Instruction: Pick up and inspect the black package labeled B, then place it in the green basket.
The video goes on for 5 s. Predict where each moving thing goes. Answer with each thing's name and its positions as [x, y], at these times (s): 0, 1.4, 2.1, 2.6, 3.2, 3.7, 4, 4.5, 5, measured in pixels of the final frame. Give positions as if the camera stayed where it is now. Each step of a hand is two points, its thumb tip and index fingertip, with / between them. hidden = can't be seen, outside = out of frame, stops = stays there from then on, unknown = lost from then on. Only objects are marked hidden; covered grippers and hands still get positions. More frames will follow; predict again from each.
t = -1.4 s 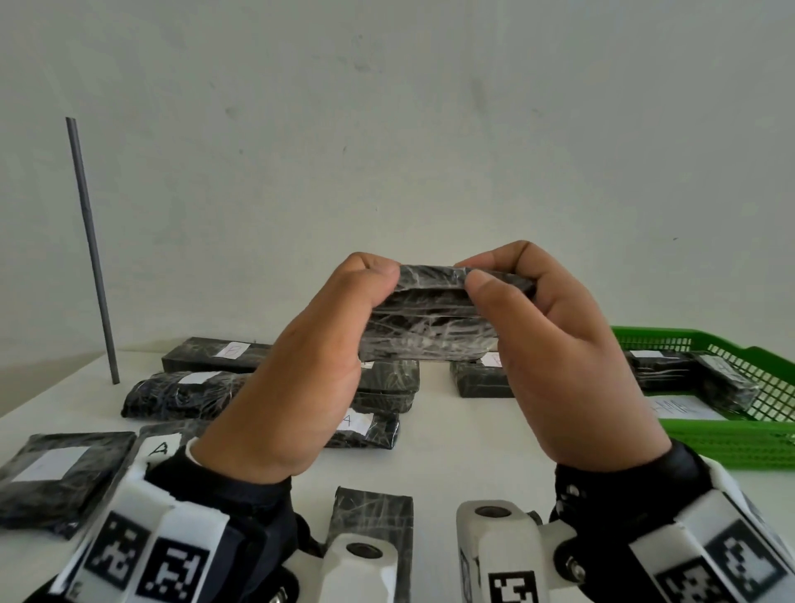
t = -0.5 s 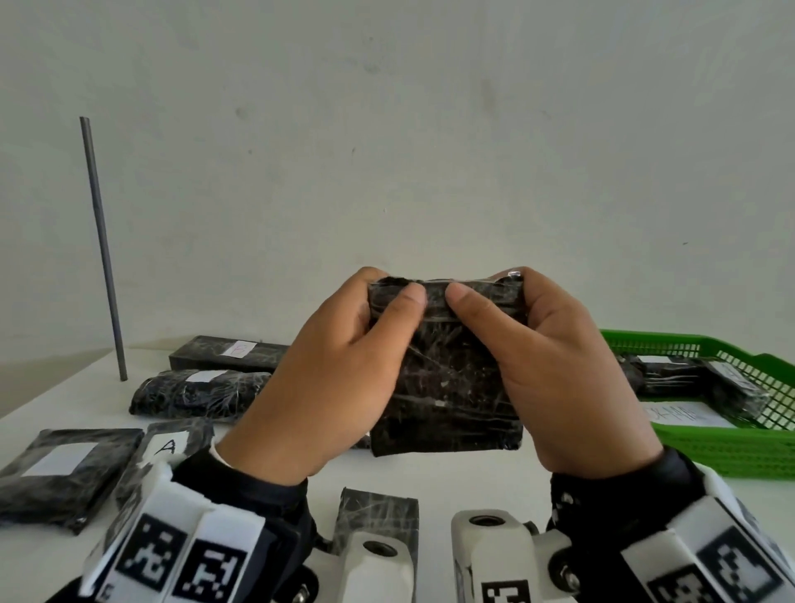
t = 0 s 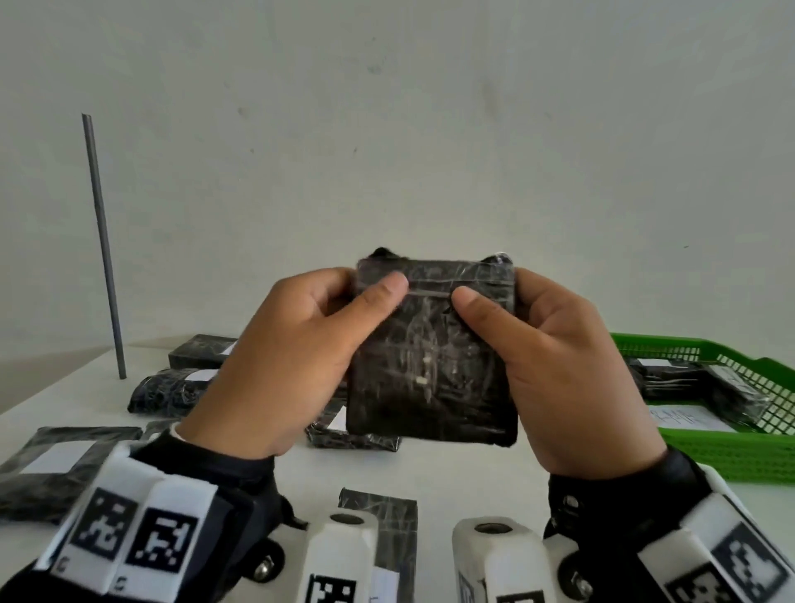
small square black package labeled B: [432, 351] [435, 307] [442, 307] [440, 290] [448, 289] [446, 289] [447, 304] [457, 307] [445, 314]
left hand: [412, 279]/[408, 309] [406, 312]/[415, 291] [425, 316]/[429, 295] [418, 324]/[413, 235] [428, 330]/[420, 228] [423, 325]/[418, 249] [403, 322]/[388, 243] [415, 263]/[435, 270] [429, 284]/[421, 324]
right hand: [467, 294]/[448, 294] [458, 312]/[453, 289] [472, 287]/[456, 299] [458, 316]/[462, 279] [480, 310]/[463, 284] [477, 303]/[461, 281] [486, 286]/[496, 247] [470, 326]/[454, 301] [464, 286]/[474, 310]

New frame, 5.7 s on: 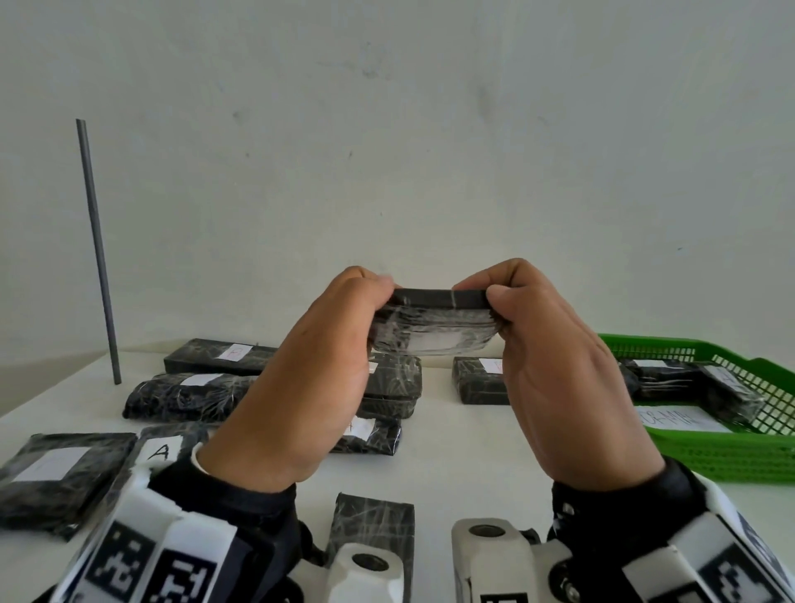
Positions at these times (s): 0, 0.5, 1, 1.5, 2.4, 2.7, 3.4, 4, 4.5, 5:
small square black package labeled B: [436, 322] [416, 305] [430, 350] [433, 307] [440, 315] [439, 319] [455, 314] [445, 307] [436, 323] [436, 319]
left hand: [384, 283]/[393, 317] [335, 287]/[389, 307] [399, 303]/[419, 306] [377, 253]/[419, 290] [397, 276]/[420, 321] [405, 263]/[394, 314] [388, 290]/[422, 292] [400, 285]/[426, 273] [432, 269]/[402, 312] [382, 283]/[401, 301]
right hand: [488, 299]/[447, 311] [443, 311]/[453, 314] [423, 349]/[454, 348] [444, 308]/[453, 309] [494, 285]/[470, 289] [498, 277]/[466, 315] [489, 297]/[471, 292] [468, 280]/[449, 284] [457, 276]/[474, 319] [521, 284]/[479, 273]

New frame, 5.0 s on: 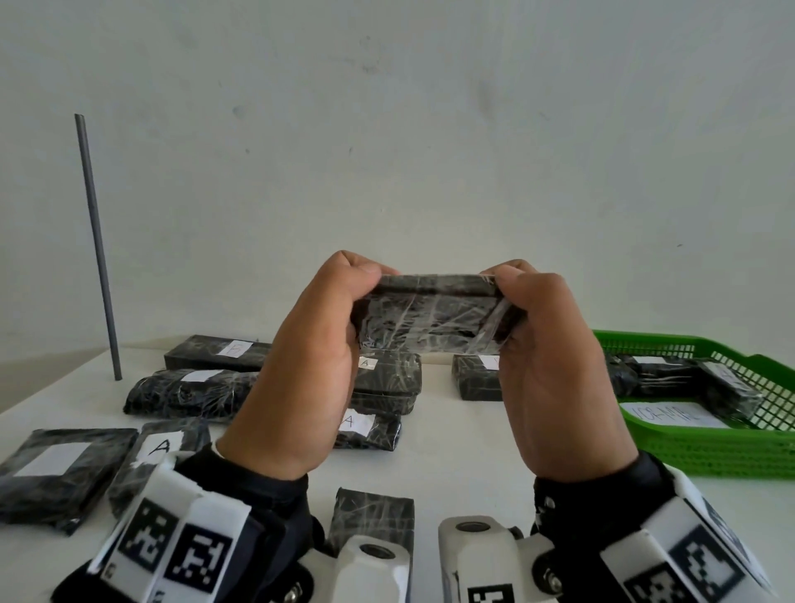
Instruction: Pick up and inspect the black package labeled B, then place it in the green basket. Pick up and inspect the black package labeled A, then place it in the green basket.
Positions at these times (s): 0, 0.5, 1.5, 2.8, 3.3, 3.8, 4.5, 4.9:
small square black package labeled B: [436, 313] [430, 312] [432, 313] [564, 430] [614, 472] stops
long flat black package labeled A: [379, 522] [379, 522] [379, 522] [379, 522] [379, 522] [498, 547] [543, 440] [538, 306]
left hand: [382, 279]/[401, 297] [357, 252]/[393, 283] [395, 307]/[383, 288] [491, 514]/[486, 453] [449, 574]/[384, 508] [446, 388]/[421, 410] [525, 364]/[526, 320] [418, 268]/[404, 271]
right hand: [521, 280]/[479, 268] [433, 319]/[462, 315] [484, 346]/[486, 325] [537, 447]/[549, 449] [466, 544]/[468, 476] [485, 522]/[489, 482] [553, 327]/[547, 298] [615, 288]/[594, 273]

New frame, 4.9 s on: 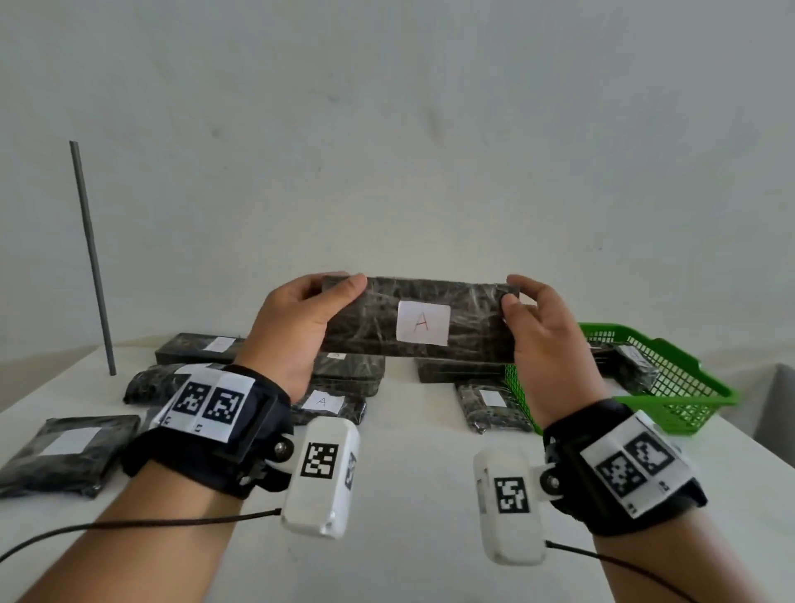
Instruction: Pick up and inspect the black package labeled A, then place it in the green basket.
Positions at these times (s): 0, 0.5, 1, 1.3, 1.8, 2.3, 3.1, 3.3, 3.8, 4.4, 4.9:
long flat black package labeled A: [420, 318] [418, 300] [424, 298] [439, 298] [444, 292] [435, 307] [427, 318] [419, 313] [413, 310] [419, 306] [419, 305]
left hand: [365, 285]/[360, 283] [399, 250]/[352, 264] [411, 244]/[361, 262] [381, 232]/[363, 267] [320, 233]/[348, 262] [341, 242]/[350, 272] [386, 273]/[336, 263] [376, 264]/[327, 259] [352, 259]/[331, 267] [363, 267]/[343, 272] [369, 282]/[348, 272]
right hand: [511, 294]/[501, 282] [438, 254]/[512, 250] [449, 240]/[530, 229] [494, 228]/[544, 226] [564, 246]/[530, 267] [546, 274]/[517, 297] [480, 263]/[518, 277] [442, 266]/[507, 280] [435, 281]/[511, 281] [495, 260]/[525, 279] [519, 259]/[520, 287]

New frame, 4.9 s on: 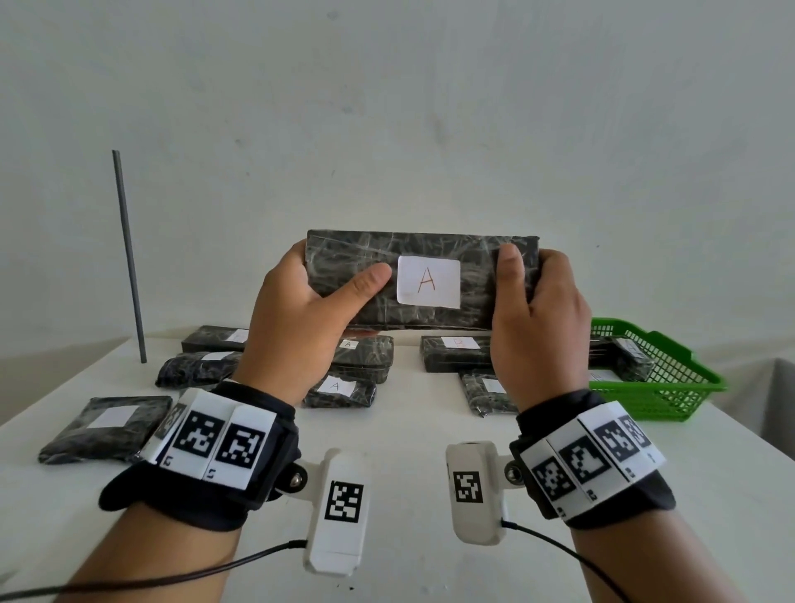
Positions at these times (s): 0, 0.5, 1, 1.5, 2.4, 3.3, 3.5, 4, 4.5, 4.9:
long flat black package labeled A: [422, 280] [420, 281] [409, 275] [406, 269] [413, 293] [409, 303] [415, 299] [412, 298] [414, 301] [418, 301]
left hand: [381, 265]/[362, 259] [404, 278]/[361, 258] [381, 271]/[356, 253] [338, 262]/[352, 253] [396, 307]/[350, 264] [390, 305]/[347, 277] [385, 299]/[350, 278] [377, 304]/[343, 262] [366, 305]/[369, 299] [336, 299]/[358, 296]
right hand: [509, 247]/[511, 272] [437, 266]/[492, 270] [433, 280]/[480, 260] [491, 264]/[473, 279] [431, 312]/[452, 277] [432, 308]/[455, 294] [456, 299]/[458, 284] [456, 305]/[455, 282] [490, 303]/[466, 280] [507, 308]/[480, 291]

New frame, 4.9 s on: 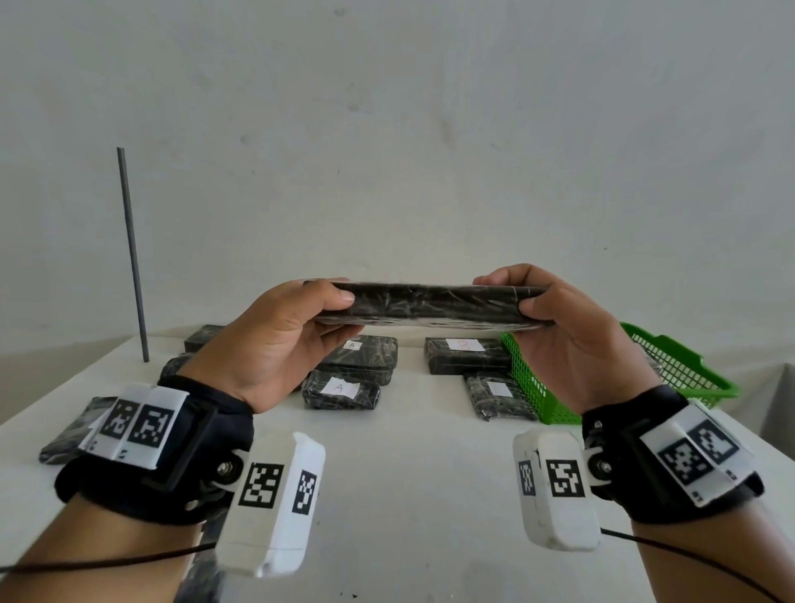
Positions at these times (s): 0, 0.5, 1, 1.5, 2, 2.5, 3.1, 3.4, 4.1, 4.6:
long flat black package labeled A: [427, 303] [427, 299] [428, 295] [433, 294] [419, 289] [414, 279] [411, 281] [410, 281] [410, 277] [413, 285]
left hand: [343, 301]/[365, 298] [339, 288]/[355, 285] [380, 261]/[379, 269] [387, 266]/[381, 277] [387, 255]/[372, 273] [392, 274]/[369, 260] [381, 278]/[367, 272] [382, 277]/[369, 275] [395, 298]/[339, 250] [359, 272]/[357, 273]
right hand: [518, 312]/[491, 294] [522, 301]/[501, 284] [505, 236]/[484, 280] [486, 250]/[495, 277] [435, 252]/[498, 251] [429, 275]/[492, 247] [432, 289]/[487, 271] [435, 283]/[487, 275] [419, 315]/[483, 250] [495, 260]/[483, 291]

